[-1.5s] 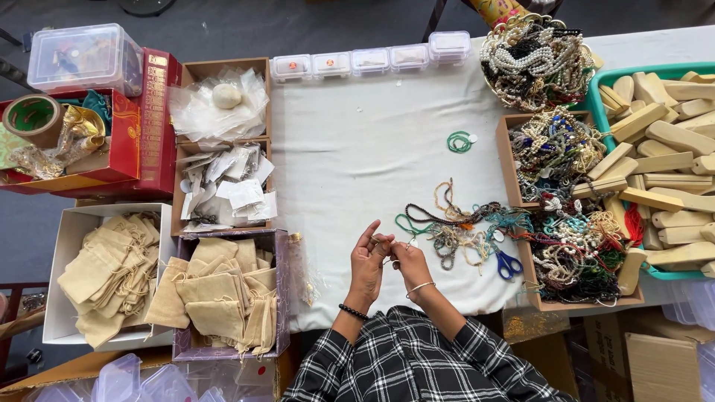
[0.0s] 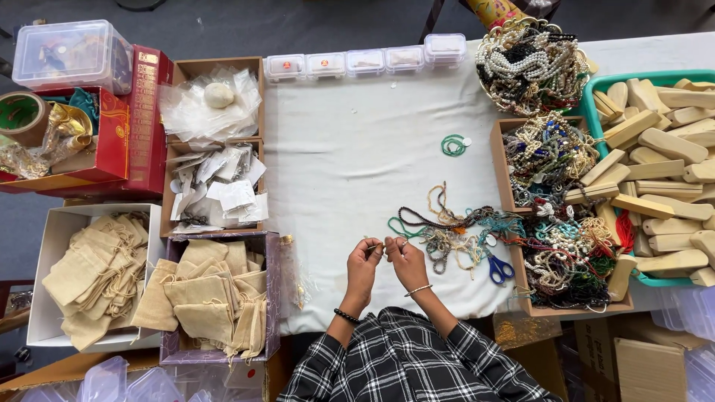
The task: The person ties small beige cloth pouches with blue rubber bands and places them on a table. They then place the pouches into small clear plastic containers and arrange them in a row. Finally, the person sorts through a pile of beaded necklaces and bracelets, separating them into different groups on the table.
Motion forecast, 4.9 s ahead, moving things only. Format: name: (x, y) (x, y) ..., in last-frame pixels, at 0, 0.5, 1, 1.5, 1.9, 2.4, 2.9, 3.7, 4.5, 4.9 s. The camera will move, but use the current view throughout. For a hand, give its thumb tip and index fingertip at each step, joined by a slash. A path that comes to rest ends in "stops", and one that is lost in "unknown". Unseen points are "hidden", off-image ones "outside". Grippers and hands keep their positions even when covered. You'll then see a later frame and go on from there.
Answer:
thin pale green bead strand: (382, 247) (383, 246) (395, 257) (391, 255) (380, 259) (388, 265) (392, 265) (470, 167) (468, 174) (468, 174)
dark bead mala with orange tassel: (430, 222) (430, 222) (430, 222) (430, 222) (430, 222) (430, 222) (430, 222) (430, 222) (420, 238) (422, 225)
left hand: (380, 246)/(382, 245) (383, 247)/(384, 247) (355, 251)/(363, 252) (378, 251)/(387, 246) (335, 237)/(356, 229) (357, 239)/(380, 231) (354, 239)/(380, 226) (357, 261)/(364, 258) (400, 251)/(390, 230) (360, 247)/(366, 247)
right hand: (388, 240)/(388, 250) (388, 241)/(388, 251) (447, 242)/(445, 240) (408, 255)/(402, 246) (410, 274)/(406, 268) (391, 271)/(394, 239) (394, 273)/(388, 245) (464, 181)/(458, 169) (407, 241)/(407, 241) (483, 211)/(481, 195)

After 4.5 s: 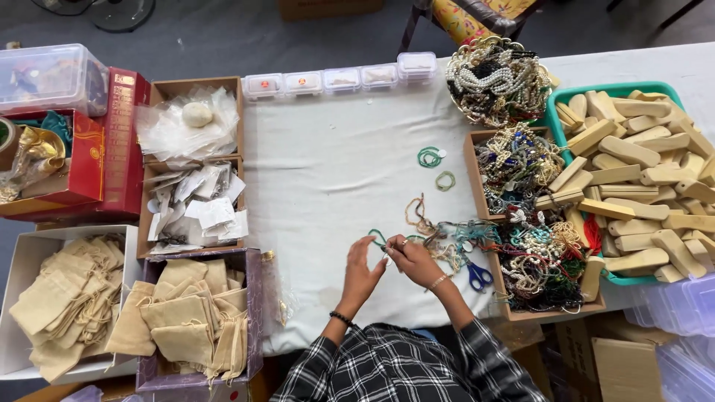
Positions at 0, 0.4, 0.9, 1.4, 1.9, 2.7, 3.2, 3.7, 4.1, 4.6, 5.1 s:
dark bead mala with orange tassel: (400, 246) (400, 232) (390, 253) (410, 242) (398, 262) (383, 258) (389, 255) (422, 191) (406, 182) (410, 187) (411, 187)
green bead necklace with white tag: (381, 238) (381, 238) (381, 238) (381, 238) (381, 238) (381, 238) (381, 238) (381, 238) (381, 238) (393, 243) (410, 254)
left hand: (382, 260)/(371, 239) (343, 257)/(348, 257) (342, 247)/(362, 258) (379, 258)/(398, 268) (355, 242)/(396, 258) (390, 267)/(390, 253) (392, 268)/(392, 260) (361, 268)/(355, 257) (354, 282)/(353, 276) (374, 256)/(372, 238) (385, 254)/(387, 264)
right hand: (389, 249)/(389, 249) (459, 217)/(457, 202) (412, 254)/(405, 250) (416, 222)/(414, 216) (396, 259)/(403, 249) (396, 264)/(393, 255) (389, 260)/(383, 250) (410, 205)/(417, 186) (413, 204)/(394, 185) (419, 206)/(403, 189) (397, 267)/(397, 259)

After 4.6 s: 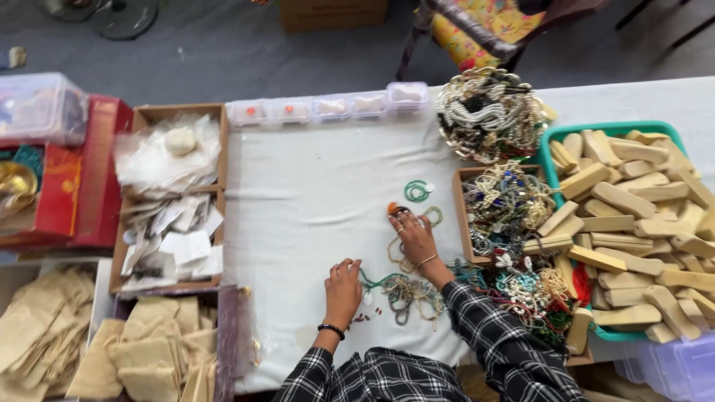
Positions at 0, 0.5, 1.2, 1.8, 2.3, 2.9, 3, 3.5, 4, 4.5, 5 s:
green bead necklace with white tag: (372, 281) (392, 291) (353, 280) (363, 280) (371, 282) (382, 176) (373, 172) (379, 176) stops
dark beaded necklace with pendant: hidden hidden hidden hidden hidden hidden hidden (409, 270) (402, 301) (390, 295) (362, 282)
left hand: (359, 284)/(358, 265) (370, 282)/(371, 293) (294, 261)/(322, 245) (330, 265)/(367, 266) (343, 262)/(375, 280) (339, 277)/(346, 274) (342, 283)/(350, 281) (358, 285)/(365, 284) (393, 282)/(407, 285) (367, 299)/(375, 287) (301, 287)/(306, 274)
right hand: (408, 234)/(392, 215) (382, 296)/(383, 288) (395, 290)/(387, 287) (386, 288)/(372, 282) (375, 289)/(367, 269) (378, 193)/(372, 177) (381, 193)/(367, 179) (410, 267)/(416, 261) (383, 327)/(384, 320) (418, 279)/(404, 278) (446, 256)/(439, 254)

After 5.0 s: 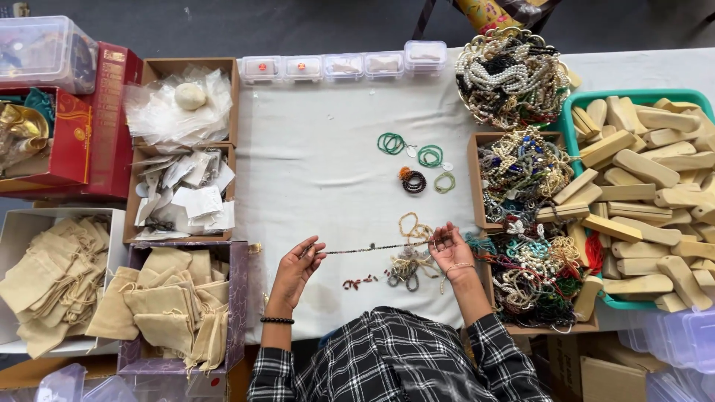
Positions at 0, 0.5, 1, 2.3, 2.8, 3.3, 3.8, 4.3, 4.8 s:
dark beaded necklace with pendant: (372, 248) (356, 235) (336, 136) (355, 281) (342, 244) (340, 241) (333, 258) (332, 308) (332, 308)
left hand: (313, 250)/(317, 238) (286, 216)/(294, 212) (270, 159)/(268, 151) (274, 278)/(271, 265) (276, 211)/(274, 200) (346, 250)/(336, 251) (336, 262)/(331, 266) (333, 323)/(326, 318) (315, 224)/(297, 222)
right hand: (456, 226)/(449, 224) (455, 197)/(447, 199) (441, 121)/(432, 125) (460, 244)/(454, 253) (415, 174)/(410, 182) (404, 210)/(403, 201) (421, 249)/(418, 242) (399, 234)/(401, 232) (350, 227)/(362, 230)

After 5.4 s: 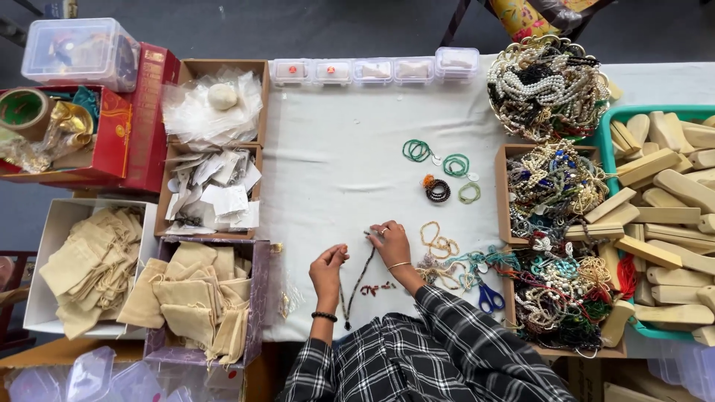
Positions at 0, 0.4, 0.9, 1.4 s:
dark beaded necklace with pendant: (347, 310) (357, 286) (384, 290) (386, 286)
left hand: (343, 247)/(343, 244) (358, 269)/(354, 256) (381, 288)/(384, 280) (381, 278)/(368, 247)
right hand: (369, 237)/(373, 228) (382, 258)/(379, 255) (396, 286)/(392, 280) (398, 273)/(394, 269)

